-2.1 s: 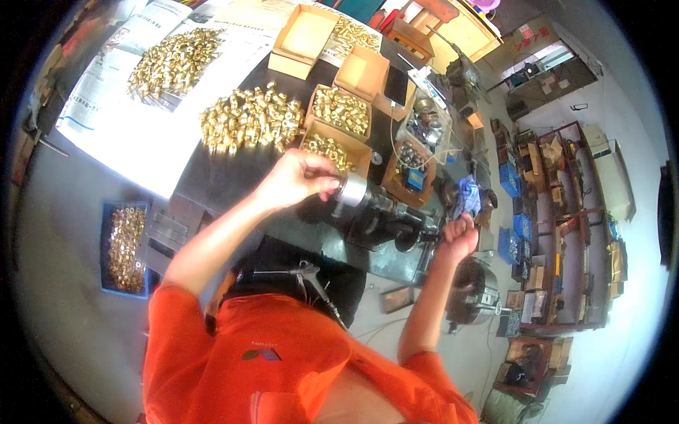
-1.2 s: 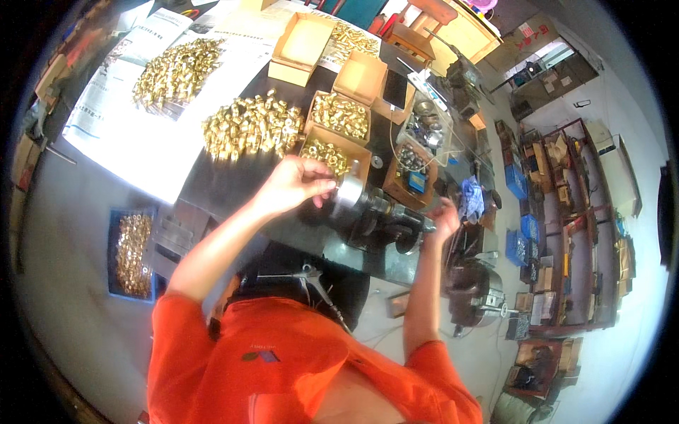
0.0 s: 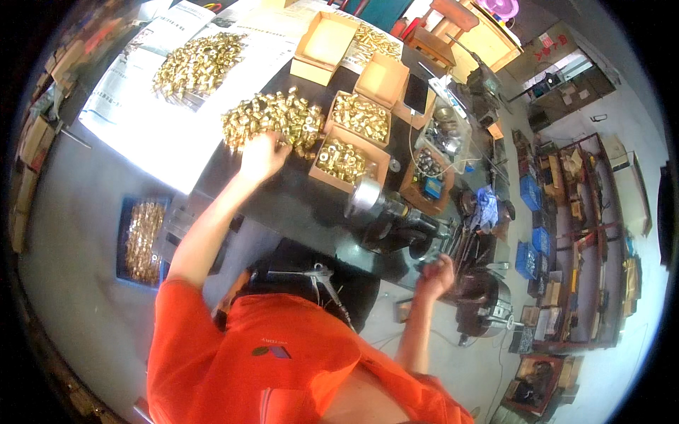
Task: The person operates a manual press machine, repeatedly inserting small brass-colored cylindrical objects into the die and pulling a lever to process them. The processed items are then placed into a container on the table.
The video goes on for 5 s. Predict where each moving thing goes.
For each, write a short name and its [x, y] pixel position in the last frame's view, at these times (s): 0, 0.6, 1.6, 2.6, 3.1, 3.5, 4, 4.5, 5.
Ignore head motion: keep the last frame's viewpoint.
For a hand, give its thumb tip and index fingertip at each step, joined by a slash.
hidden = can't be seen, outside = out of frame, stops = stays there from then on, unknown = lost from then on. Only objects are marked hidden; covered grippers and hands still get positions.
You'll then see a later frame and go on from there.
machine crank handle: [430, 258] [430, 251] [428, 256] [448, 256] [448, 232] [429, 254] [450, 252] [448, 224] [431, 254]
small brass fitting: hidden hidden [321, 157] [354, 186] [357, 189] [354, 188] [353, 185] [349, 173] hidden
left hand: [289, 149]/[282, 141] [291, 142]/[281, 134] [314, 159]/[316, 154] [351, 190]/[357, 185] [353, 194]/[355, 188] [352, 192]/[355, 186] [353, 180]/[352, 185] [349, 168]/[348, 169] [299, 158]/[299, 149]
right hand: [448, 259]/[442, 255] [442, 249]/[438, 245] [443, 252]/[439, 246] [464, 260]/[458, 255] [458, 217]/[453, 211] [441, 237]/[438, 231] [485, 251]/[476, 244] [462, 208]/[459, 201] [445, 249]/[439, 246]

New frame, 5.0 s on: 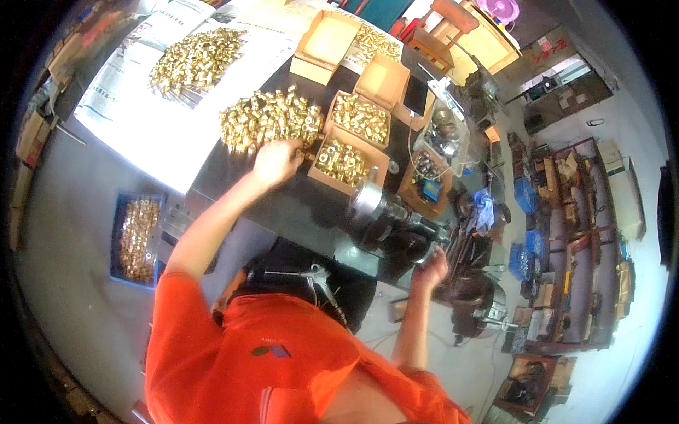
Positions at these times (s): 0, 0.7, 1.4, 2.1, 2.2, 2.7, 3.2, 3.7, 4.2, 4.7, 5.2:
machine crank handle: [428, 255] [428, 253] [426, 260] [428, 260] [434, 263] [450, 227] [444, 237] [438, 263] [450, 231] [427, 252] [426, 256]
small brass fitting: hidden [294, 156] [357, 188] [357, 189] [356, 190] [356, 190] [360, 190] [348, 188] [349, 170] hidden hidden
left hand: [298, 158]/[298, 148] [289, 163]/[292, 157] [355, 184]/[354, 188] [354, 186]/[356, 186] [354, 191]/[358, 187] [353, 190]/[354, 187] [358, 190]/[359, 189] [345, 183]/[344, 181] [347, 169]/[346, 166] [299, 161]/[304, 149] [321, 174]/[327, 166]
right hand: [442, 251]/[435, 248] [440, 248]/[436, 244] [445, 260]/[439, 255] [445, 258]/[440, 254] [452, 263]/[446, 258] [470, 215]/[465, 207] [445, 225]/[443, 220] [460, 264]/[454, 257] [473, 222]/[471, 213] [441, 242]/[436, 237] [440, 254]/[436, 248]

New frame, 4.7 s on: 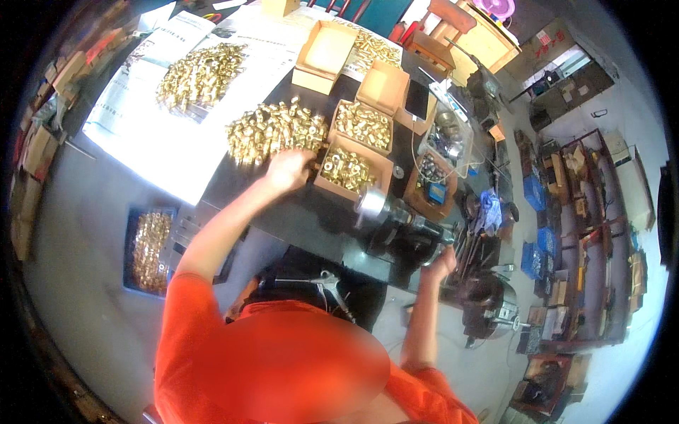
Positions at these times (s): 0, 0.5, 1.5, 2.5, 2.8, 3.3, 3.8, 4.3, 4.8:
machine crank handle: [435, 254] [434, 259] [448, 266] [433, 258] [452, 230] [428, 263] [456, 257] [434, 256] [431, 257]
small brass fitting: hidden [332, 180] [360, 195] [358, 198] [361, 194] [354, 195] [348, 163] hidden hidden
left hand: [305, 170]/[310, 158] [326, 182]/[331, 174] [355, 199]/[360, 192] [356, 199]/[361, 192] [357, 192]/[359, 192] [355, 186]/[353, 191] [345, 164]/[344, 156] [283, 155]/[278, 147] [282, 179]/[279, 171]
right hand: [449, 244]/[444, 240] [448, 256]/[444, 251] [466, 266]/[461, 260] [447, 250]/[441, 248] [462, 214]/[459, 209] [450, 257]/[441, 255] [487, 253]/[480, 246] [447, 243]/[444, 240] [447, 253]/[442, 250]

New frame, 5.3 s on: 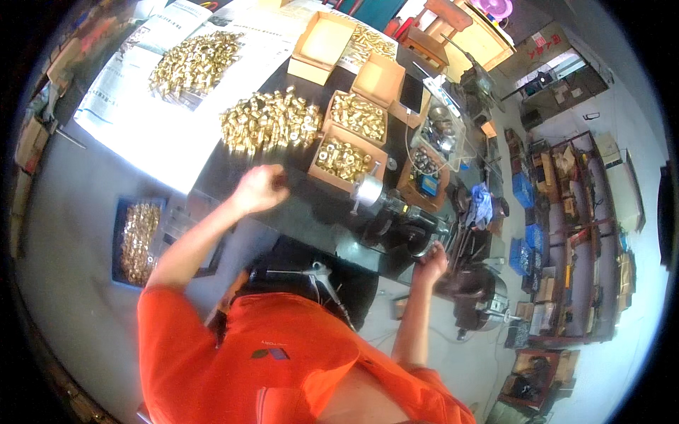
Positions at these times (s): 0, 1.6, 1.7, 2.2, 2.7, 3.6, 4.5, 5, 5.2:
machine crank handle: [425, 251] [427, 247] [427, 248] [461, 233] [441, 230] [426, 248] [427, 261] [428, 254] [435, 258]
small brass fitting: [281, 181] [356, 185] [357, 186] [351, 183] [353, 182] hidden hidden hidden hidden
left hand: [286, 193]/[284, 184] [354, 190]/[357, 183] [354, 189]/[356, 184] [350, 182]/[348, 182] [351, 178]/[350, 177] [267, 155]/[264, 150] [353, 183]/[353, 186] stops
right hand: [440, 245]/[435, 242] [440, 229]/[435, 221] [438, 231]/[434, 223] [482, 228]/[474, 221] [446, 221]/[443, 217] [438, 243]/[433, 238] [448, 257]/[442, 253] [445, 254]/[438, 251] [453, 256]/[444, 252]

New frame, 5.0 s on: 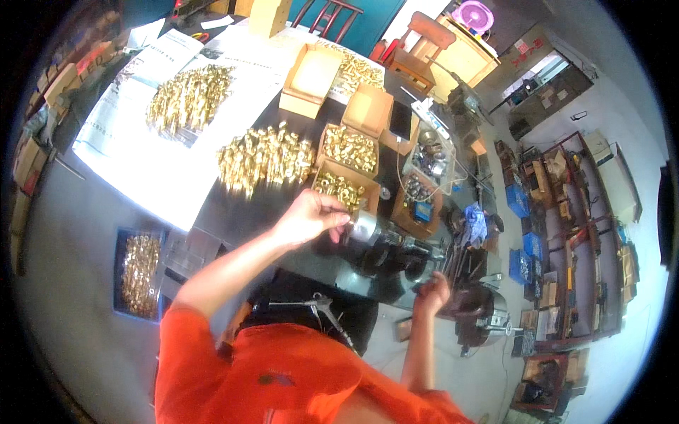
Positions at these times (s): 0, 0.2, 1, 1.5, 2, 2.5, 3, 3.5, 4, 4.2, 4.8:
metal air blow gun: [320, 304] [320, 304] [320, 304] [320, 304] [320, 304] [320, 304] [320, 304] [320, 304] [330, 322] [350, 313] [357, 327]
machine crank handle: [424, 280] [431, 283] [426, 269] [422, 273] [425, 270] [423, 274] [450, 262] [416, 283] [416, 283] hidden hidden
small brass fitting: [350, 222] [352, 221] [347, 222] [350, 218] [352, 216] [350, 219] [349, 218] [307, 247] [282, 273] [284, 278] [288, 295]
left hand: [347, 220]/[349, 219] [347, 220]/[350, 219] [344, 216]/[344, 223] [352, 207]/[346, 228] [353, 206]/[338, 220] [352, 205]/[339, 225] [350, 208]/[345, 224] [303, 250]/[306, 243] [279, 279]/[286, 267] [281, 284]/[288, 271] [288, 302]/[291, 295]
right hand: [441, 277]/[435, 274] [450, 278]/[441, 275] [437, 247]/[430, 245] [435, 261]/[431, 261] [436, 249]/[432, 245] [433, 255]/[430, 248] [474, 255]/[469, 249] [343, 321]/[345, 310] [332, 335]/[324, 324] [352, 334]/[341, 310] [349, 344]/[343, 335]

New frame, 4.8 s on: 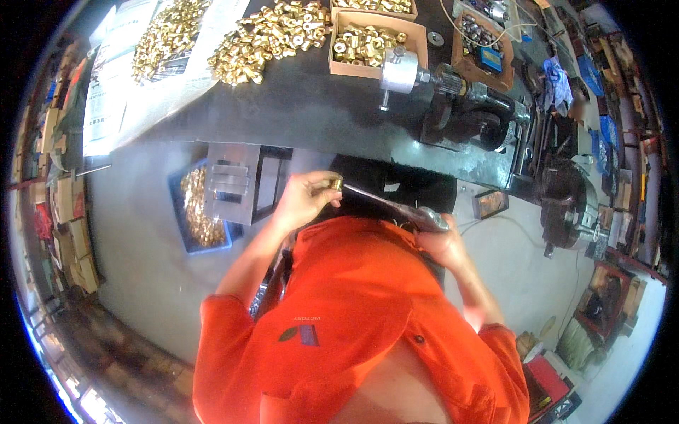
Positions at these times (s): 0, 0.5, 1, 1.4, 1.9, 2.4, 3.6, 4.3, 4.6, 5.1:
metal air blow gun: [422, 216] [424, 219] [424, 223] [426, 221] [404, 211] [378, 213] [350, 193] stops
machine crank handle: hidden hidden hidden hidden hidden hidden [504, 146] [524, 153] [534, 121] [506, 143]
small brass fitting: [336, 183] [338, 186] [329, 184] [325, 183] [331, 193] [322, 175] [386, 70] stops
left hand: [337, 192]/[340, 182] [339, 192]/[342, 187] [317, 173]/[334, 185] [317, 173]/[328, 184] [332, 201]/[325, 194] [325, 185]/[323, 176] [384, 68]/[387, 69] [386, 72]/[388, 69] [382, 70]/[381, 68] [384, 75]/[387, 67]
right hand: [416, 236]/[410, 224] [414, 239]/[413, 227] [419, 237]/[422, 235] [430, 234]/[436, 229] [413, 230]/[416, 225] [387, 226]/[389, 222] [517, 137]/[510, 127] [547, 150]/[541, 150] [563, 109]/[556, 100] [521, 136]/[514, 129]

